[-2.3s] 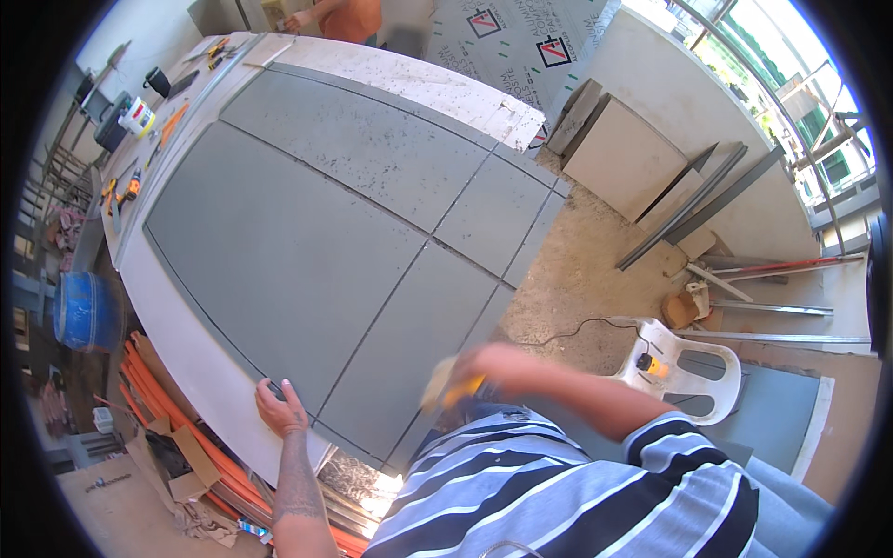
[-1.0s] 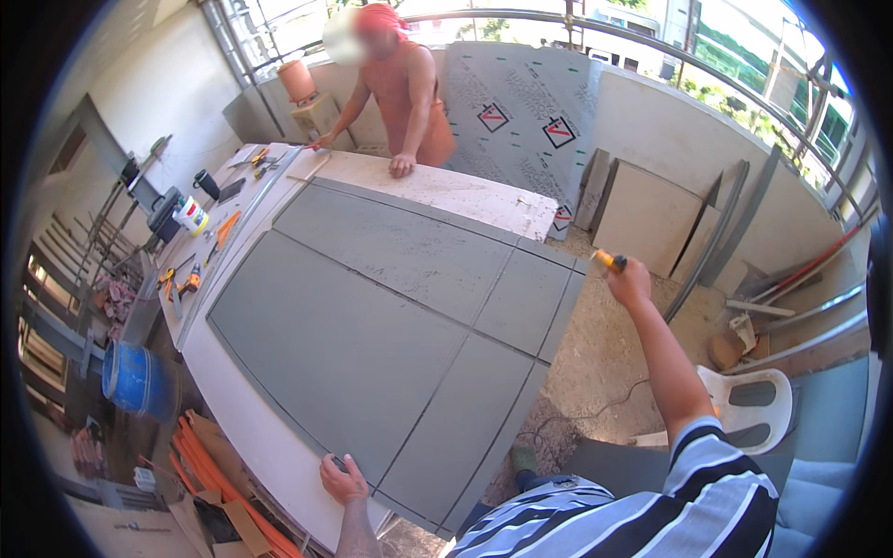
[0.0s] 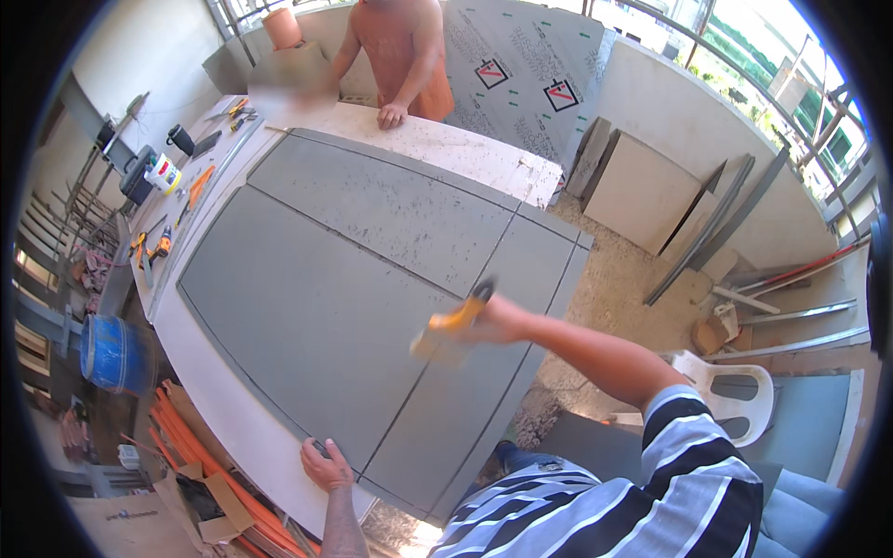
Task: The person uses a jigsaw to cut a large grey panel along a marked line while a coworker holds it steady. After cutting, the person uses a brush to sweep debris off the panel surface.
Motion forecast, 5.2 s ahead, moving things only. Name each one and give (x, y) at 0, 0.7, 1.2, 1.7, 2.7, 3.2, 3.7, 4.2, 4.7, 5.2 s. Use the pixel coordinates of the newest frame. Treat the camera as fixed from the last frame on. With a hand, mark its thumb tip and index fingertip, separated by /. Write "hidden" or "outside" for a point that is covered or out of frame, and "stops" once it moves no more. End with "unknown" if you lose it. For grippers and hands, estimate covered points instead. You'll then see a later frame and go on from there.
paintbrush with yellow and black handle: (452, 322) (553, 202) (532, 235) (493, 284) (539, 304) (454, 371) (489, 245) (407, 391) (525, 149) (402, 256)
right hand: (458, 335)/(454, 316) (546, 207)/(561, 200) (529, 246)/(544, 240) (496, 297)/(510, 292) (537, 320)/(550, 304) (453, 384)/(459, 363) (481, 252)/(486, 244) (418, 399)/(406, 386) (520, 156)/(530, 155) (407, 255)/(408, 246)

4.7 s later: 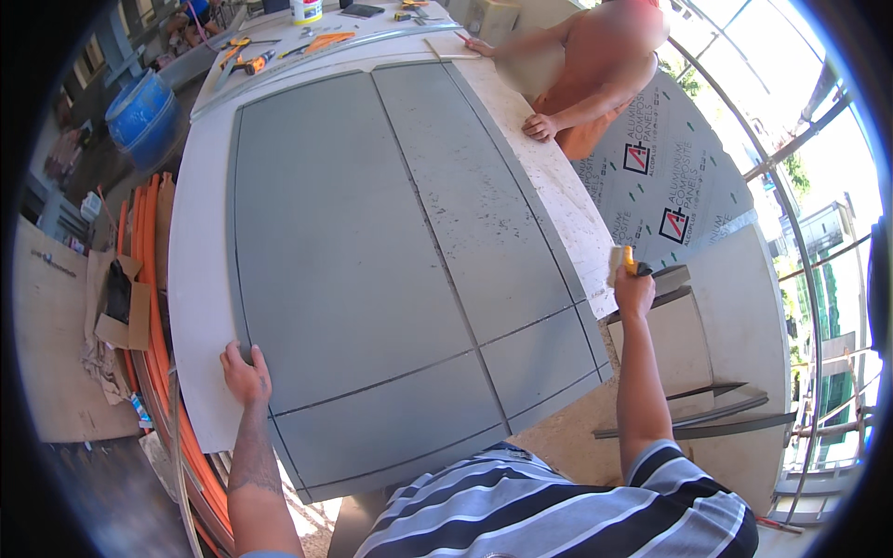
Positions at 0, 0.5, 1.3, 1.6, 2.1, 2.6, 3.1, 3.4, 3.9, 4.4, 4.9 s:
paintbrush with yellow and black handle: (628, 262) (457, 260) (496, 214) (572, 170) (418, 150) (457, 252) (519, 413) (473, 346) (483, 401) (560, 327) (589, 398)
right hand: (620, 265)/(627, 270) (462, 264)/(468, 255) (499, 224)/(509, 225) (563, 171)/(575, 170) (410, 156)/(421, 154) (448, 256)/(458, 250) (508, 422)/(516, 410) (472, 370)/(471, 349) (489, 417)/(477, 398) (552, 338)/(563, 323) (583, 410)/(590, 391)

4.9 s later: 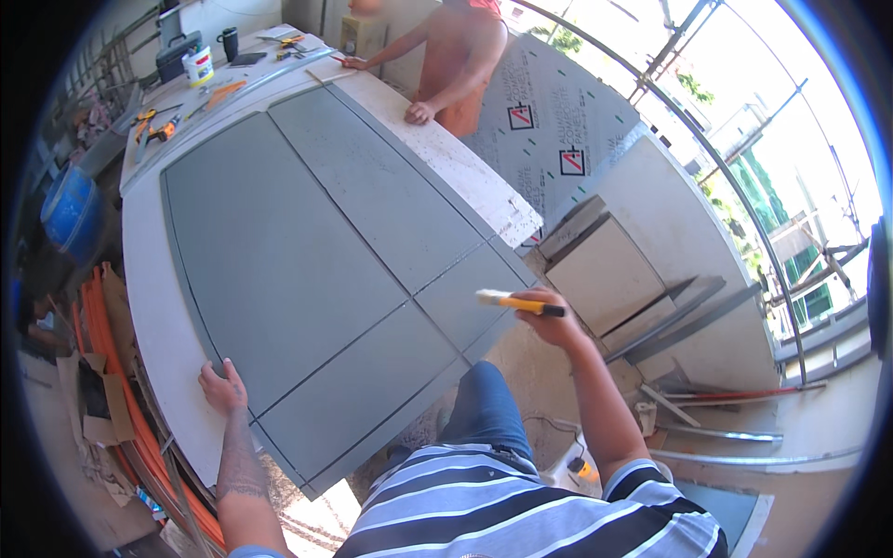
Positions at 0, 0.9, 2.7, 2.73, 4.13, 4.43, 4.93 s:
paintbrush with yellow and black handle: (518, 303) (517, 194) (546, 159) (543, 155) (403, 201) (332, 185) (307, 215)
left hand: (223, 360)/(207, 362) (449, 434)/(419, 451) (655, 91)/(690, 103) (652, 90)/(688, 102) (555, 277)/(553, 287) (559, 282)/(557, 290) (565, 283)/(564, 290)
right hand: (517, 315)/(516, 296) (513, 198)/(508, 185) (548, 164)/(536, 154) (545, 159)/(533, 151) (409, 192)/(393, 196) (339, 172)/(331, 178) (328, 212)/(316, 216)

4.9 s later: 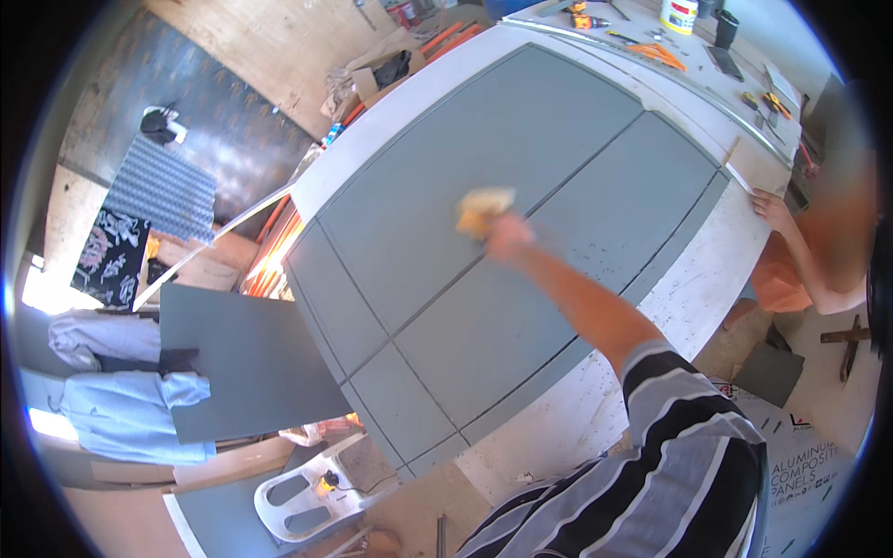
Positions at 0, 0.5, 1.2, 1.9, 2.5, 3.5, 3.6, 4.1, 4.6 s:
paintbrush with yellow and black handle: (481, 216) (630, 127) (639, 196) (532, 376) (561, 424) (528, 394) (470, 429) (430, 442) (410, 383)
left hand: (457, 519)/(463, 518) (454, 509)/(459, 510) (443, 513)/(446, 514) (447, 512)/(449, 512) (435, 514)/(437, 514) (453, 515)/(454, 512) (454, 513)/(454, 511) (436, 497)/(437, 495) (442, 510)/(443, 509)
right hand: (492, 240)/(489, 227) (610, 128)/(618, 128) (624, 214)/(631, 197) (547, 396)/(541, 378) (573, 413)/(558, 403) (519, 408)/(510, 391) (484, 429)/(476, 413) (446, 445)/(433, 434) (405, 395)/(409, 371)

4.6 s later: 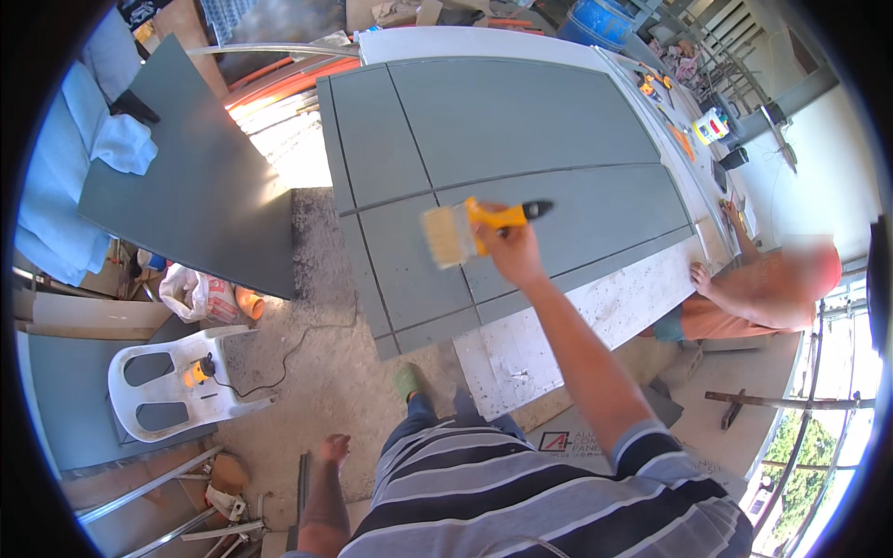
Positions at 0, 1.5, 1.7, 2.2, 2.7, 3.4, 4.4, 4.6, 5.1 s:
paintbrush with yellow and black handle: (481, 225) (376, 258) (389, 302) (402, 278) (671, 256) (591, 308) (501, 427) (515, 351) (481, 398)
left hand: (348, 435)/(346, 435) (362, 442)/(362, 444) (360, 437)/(360, 438) (353, 425)/(353, 426) (351, 415)/(351, 414) (417, 476)/(416, 476) (387, 456)/(384, 455) stops
right hand: (474, 233)/(479, 215) (374, 299)/(382, 295) (381, 284)/(384, 275) (390, 293)/(393, 290) (664, 257)/(673, 248) (589, 335)/(586, 311) (509, 424)/(496, 406) (508, 374)/(499, 354) (491, 402)/(481, 386)

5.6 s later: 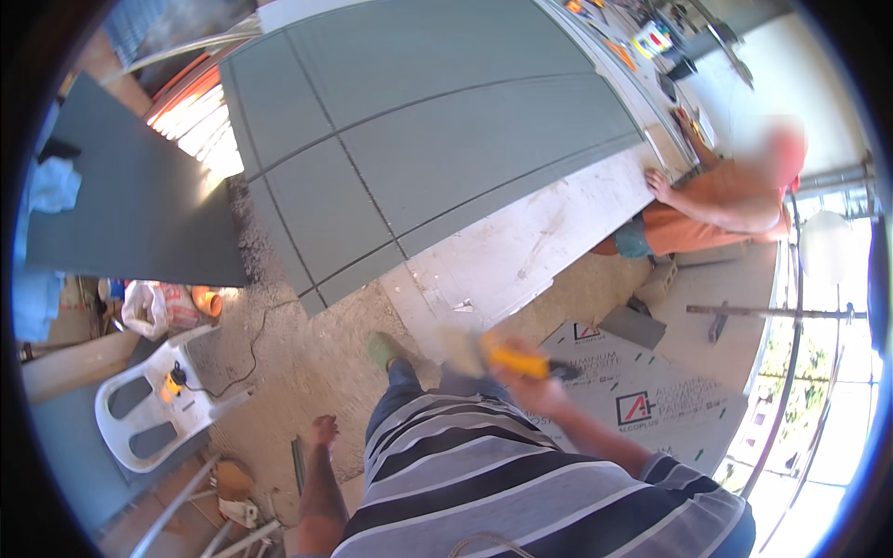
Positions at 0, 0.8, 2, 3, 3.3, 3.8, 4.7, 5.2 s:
paintbrush with yellow and black handle: (511, 360) (483, 368) (635, 158) (647, 124) (649, 122) (637, 116) (568, 171) (590, 139)
left hand: (334, 417)/(333, 418) (310, 392)/(308, 391) (407, 450)/(402, 452) (415, 434)/(410, 434) (412, 423)/(406, 424) (414, 421)/(408, 423) (421, 413)/(417, 412) (412, 414)/(406, 414)
right hand: (505, 363)/(510, 336) (482, 366)/(479, 339) (641, 154)/(642, 148) (649, 130)/(641, 121) (648, 128)/(640, 120) (642, 121)/(635, 113) (577, 184)/(568, 164) (579, 155)/(574, 144)

